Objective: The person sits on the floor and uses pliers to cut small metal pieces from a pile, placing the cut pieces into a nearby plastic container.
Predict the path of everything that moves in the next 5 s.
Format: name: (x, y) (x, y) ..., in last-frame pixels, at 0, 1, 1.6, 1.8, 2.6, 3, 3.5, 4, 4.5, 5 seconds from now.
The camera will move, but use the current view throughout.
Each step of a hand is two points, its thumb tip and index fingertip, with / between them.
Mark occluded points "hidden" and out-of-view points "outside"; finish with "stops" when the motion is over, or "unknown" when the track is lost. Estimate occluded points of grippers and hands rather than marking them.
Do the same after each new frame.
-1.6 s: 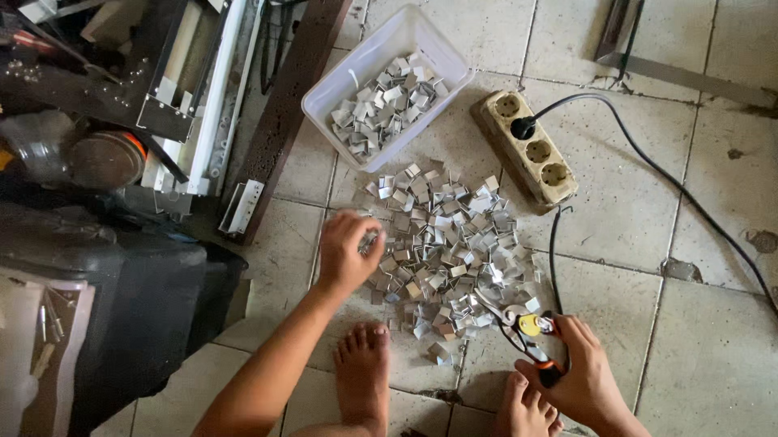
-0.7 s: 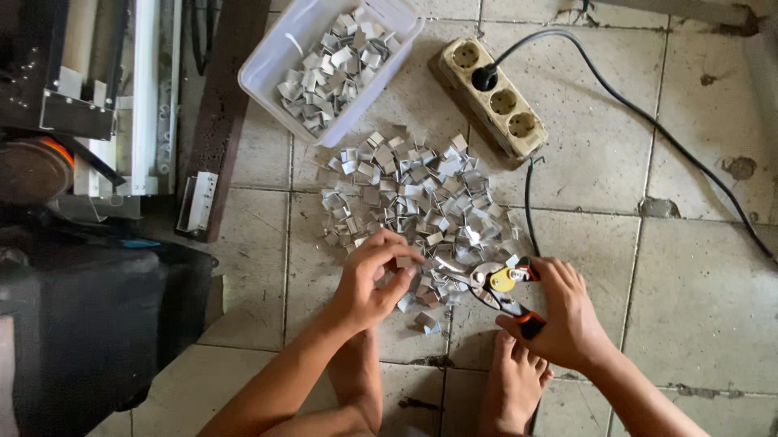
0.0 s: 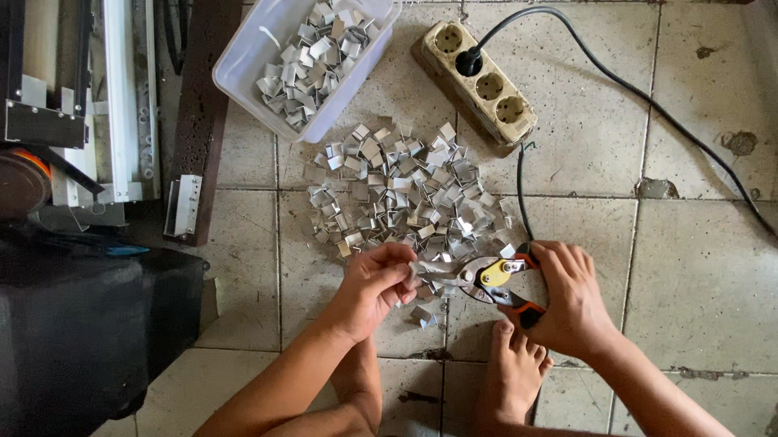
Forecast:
metal snips with yellow plate and orange-black handles: (495, 279) (502, 257) (491, 265) (494, 265) (512, 276) (499, 278) (492, 279) (490, 264) (494, 265) (491, 270)
small aluminium angle piece: hidden hidden hidden hidden hidden (346, 180) (355, 198) (403, 241) stops
left hand: (409, 272)/(416, 259) (407, 262)/(408, 252) (411, 272)/(415, 260) (413, 274)/(418, 263) (323, 159)/(327, 159) (349, 184)/(346, 174) (354, 202)/(357, 191) (406, 248)/(404, 235) (404, 245)/(403, 238) (398, 242)/(394, 236)
right hand: (503, 312)/(527, 255) (528, 266)/(543, 247) (517, 269)/(535, 245) (527, 257)/(540, 253) (501, 306)/(535, 290) (490, 315)/(515, 284) (487, 315)/(515, 283) (493, 301)/(522, 257) (499, 306)/(525, 258) (496, 312)/(522, 263)

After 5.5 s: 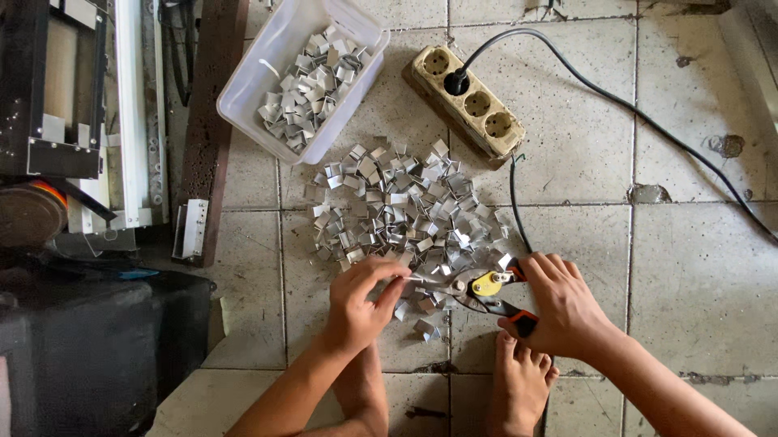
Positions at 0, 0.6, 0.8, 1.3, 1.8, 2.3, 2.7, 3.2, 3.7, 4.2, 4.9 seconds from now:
metal snips with yellow plate and orange-black handles: (489, 290) (491, 293) (491, 292) (513, 282) (506, 293) (496, 292) (490, 286) (498, 290) (495, 291) (502, 285) (500, 281)
small aluminium angle piece: (412, 278) (421, 289) (417, 290) (382, 260) hidden hidden hidden hidden hidden hidden hidden
small aluminium angle piece: hidden hidden hidden hidden hidden (393, 225) (414, 280) (421, 294) (422, 294) (420, 294) (412, 279)
left hand: (403, 276)/(409, 272) (416, 289)/(420, 289) (409, 288)/(414, 290) (382, 250)/(384, 260) (362, 208)/(366, 224) (394, 235)/(394, 231) (410, 283)/(415, 279) (413, 298)/(420, 295) (413, 300)/(418, 297) (411, 298)/(413, 298) (403, 286)/(407, 283)
right hand: (502, 330)/(519, 276) (500, 330)/(516, 274) (507, 322)/(519, 270) (528, 298)/(540, 280) (515, 320)/(524, 286) (500, 329)/(516, 306) (510, 315)/(522, 262) (522, 284)/(534, 274) (509, 308)/(523, 264) (520, 277)/(534, 263) (525, 297)/(528, 274)

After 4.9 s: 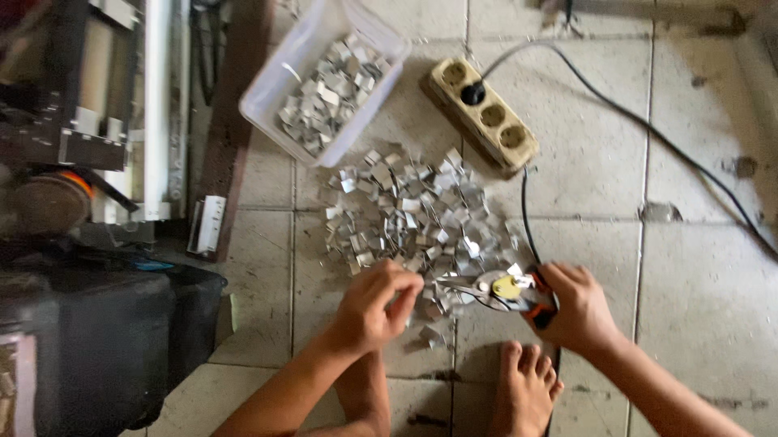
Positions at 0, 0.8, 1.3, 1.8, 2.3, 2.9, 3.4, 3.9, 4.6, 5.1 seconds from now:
metal snips with yellow plate and orange-black handles: (507, 290) (503, 308) (498, 311) (495, 315) (495, 296) (505, 299) (504, 298) (501, 297) (506, 300) (490, 309)
small aluminium angle piece: hidden hidden (362, 228) (357, 239) (428, 283) (433, 300) (427, 305) (432, 300) hidden hidden
left hand: (414, 288)/(417, 286) (369, 227)/(368, 216) (356, 226)/(363, 221) (358, 241)/(359, 230) (418, 287)/(418, 276) (426, 304)/(425, 299) (421, 305)/(418, 307) (424, 307)/(424, 301) (321, 115)/(321, 96) (348, 188)/(344, 175)
right hand: (531, 308)/(536, 285) (506, 333)/(526, 321) (502, 337)/(518, 321) (500, 340)/(514, 321) (501, 328)/(516, 274) (525, 307)/(531, 280) (529, 291)/(532, 282) (516, 294)/(530, 285) (531, 319)/(529, 270) (498, 337)/(508, 290)

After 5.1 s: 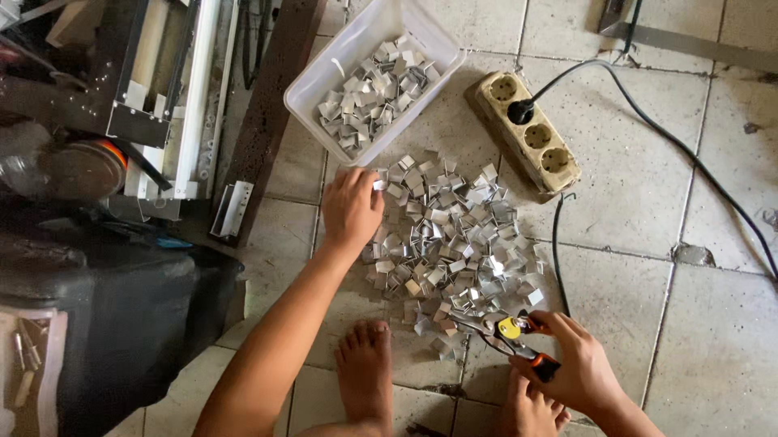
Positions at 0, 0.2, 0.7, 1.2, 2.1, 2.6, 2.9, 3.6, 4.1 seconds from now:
metal snips with yellow plate and orange-black handles: (508, 333) (512, 330) (508, 331) (515, 320) (512, 327) (518, 324) stops
small aluminium angle piece: hidden hidden (385, 208) (423, 266) (456, 316) (460, 320) (458, 329) hidden hidden
left hand: (377, 190)/(376, 177) (375, 195)/(375, 190) (387, 215)/(386, 195) (429, 276)/(423, 250) (451, 314)/(453, 313) (451, 318)/(451, 316) (456, 329)/(454, 326) (369, 117)/(363, 101) (396, 222)/(386, 215)
right hand: (514, 362)/(529, 316) (518, 358)/(535, 311) (515, 358)/(531, 315) (520, 348)/(541, 299) (519, 358)/(541, 307) (523, 347)/(549, 293) (530, 334)/(550, 316) (521, 353)/(547, 320) (519, 353)/(544, 318)

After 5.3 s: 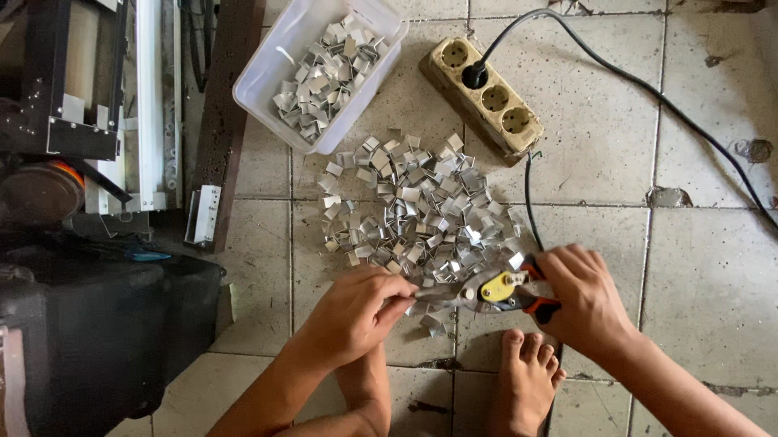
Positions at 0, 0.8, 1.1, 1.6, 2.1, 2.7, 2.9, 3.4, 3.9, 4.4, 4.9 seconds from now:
metal snips with yellow plate and orange-black handles: (497, 290) (502, 288) (527, 271) (519, 283) (513, 286) (515, 285) (513, 283) (499, 293) (504, 290) (500, 293) (497, 293)
small aluminium angle piece: (417, 294) (422, 290) (409, 282) (288, 89) hidden hidden hidden hidden hidden hidden hidden
small aluminium angle piece: hidden hidden hidden hidden hidden (370, 180) (364, 189) (421, 290) stops
left hand: (409, 299)/(414, 289) (416, 300)/(412, 292) (407, 290)/(403, 291) (286, 93)/(283, 94) (357, 173)/(352, 169) (370, 186)/(372, 174) (369, 188)/(367, 184) (409, 291)/(407, 290) (419, 299)/(413, 295) (414, 294)/(408, 288) (413, 297)/(407, 290)
right hand: (530, 297)/(533, 272) (520, 292)/(534, 271) (524, 297)/(551, 264) (523, 313)/(544, 282) (516, 317)/(537, 280) (517, 316)/(537, 279) (516, 315)/(538, 275) (507, 325)/(526, 259) (506, 306)/(528, 276) (508, 327)/(520, 270) (506, 319)/(518, 264)

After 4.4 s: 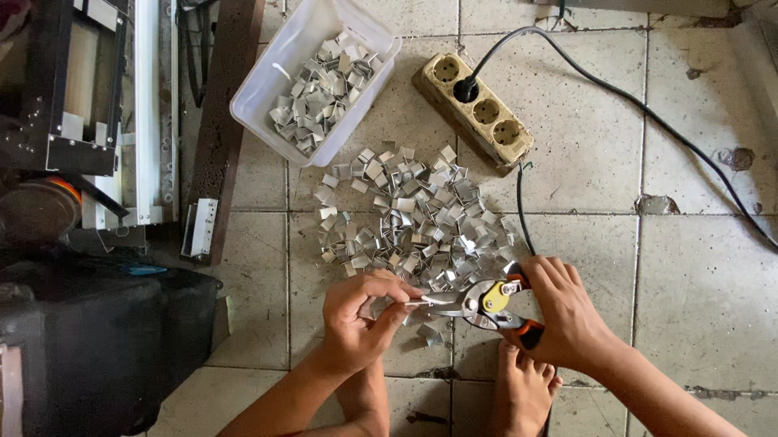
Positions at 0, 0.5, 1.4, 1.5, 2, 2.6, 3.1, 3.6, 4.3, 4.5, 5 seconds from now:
metal snips with yellow plate and orange-black handles: (496, 302) (493, 302) (496, 303) (493, 308) (486, 306) (483, 307) (483, 307) (491, 295) (493, 312) (493, 314) (519, 283)
small aluminium angle piece: (419, 302) (419, 305) (291, 102) hidden hidden hidden hidden hidden hidden hidden hidden
small aluminium angle piece: hidden hidden hidden hidden hidden hidden (354, 169) (414, 286) (427, 316) (430, 323) (406, 278)
left hand: (410, 306)/(404, 299) (409, 308)/(403, 301) (298, 106)/(298, 104) (302, 109)/(285, 87) (352, 185)/(347, 172) (354, 165)/(356, 158) (355, 172)/(352, 168) (413, 290)/(406, 286) (424, 325)/(417, 312) (427, 328)/(420, 320) (417, 285)/(416, 286)
right hand: (504, 336)/(514, 279) (502, 328)/(512, 273) (503, 334)/(524, 299) (503, 340)/(521, 306) (498, 343)/(513, 306) (496, 345)/(508, 304) (499, 344)/(513, 305) (491, 335)/(513, 268) (485, 345)/(500, 285) (501, 339)/(509, 291) (513, 311)/(537, 289)

